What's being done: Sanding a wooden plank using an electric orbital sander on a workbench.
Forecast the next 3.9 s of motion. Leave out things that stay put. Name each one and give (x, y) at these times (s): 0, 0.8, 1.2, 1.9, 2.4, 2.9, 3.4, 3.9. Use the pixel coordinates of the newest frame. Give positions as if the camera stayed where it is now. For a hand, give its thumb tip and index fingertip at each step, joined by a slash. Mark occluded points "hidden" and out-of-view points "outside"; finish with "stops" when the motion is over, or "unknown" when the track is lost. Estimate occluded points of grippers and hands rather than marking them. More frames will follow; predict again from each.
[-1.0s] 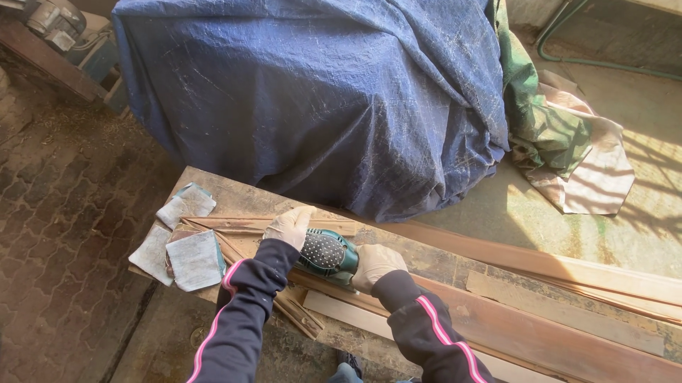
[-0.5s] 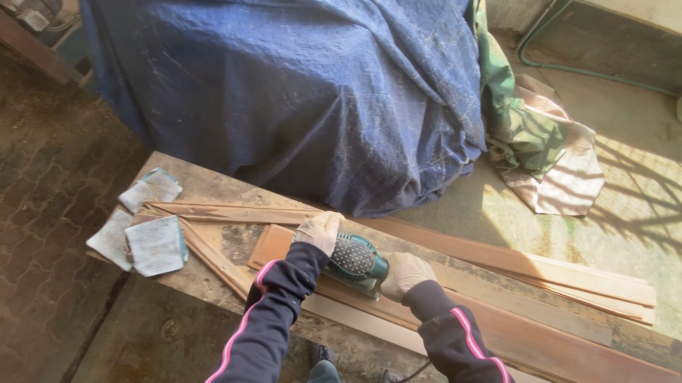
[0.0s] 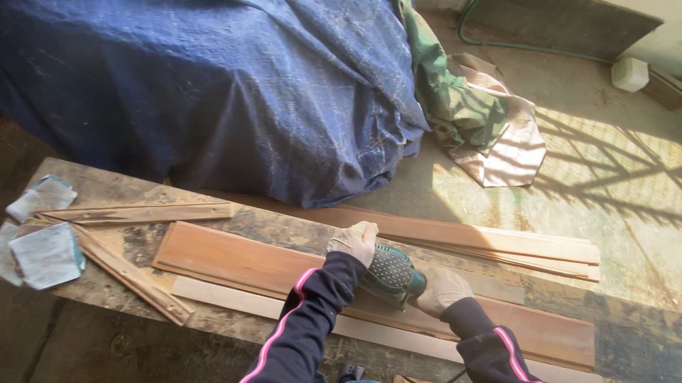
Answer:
green electric orbital sander: (390, 272) (471, 295) (384, 272) (426, 293) (468, 325) (410, 312) (343, 297) (269, 274)
left hand: (374, 225)/(374, 230) (450, 248)/(447, 256) (360, 229)/(362, 234) (401, 248)/(399, 253) (444, 278)/(440, 287) (384, 266)/(383, 276) (318, 252)/(321, 260) (247, 231)/(257, 237)
right hand: (407, 298)/(414, 285) (487, 320)/(490, 305) (410, 294)/(406, 275) (450, 318)/(452, 304) (482, 349)/(486, 333) (426, 338)/(432, 318) (357, 325)/(364, 302) (288, 301)/(297, 287)

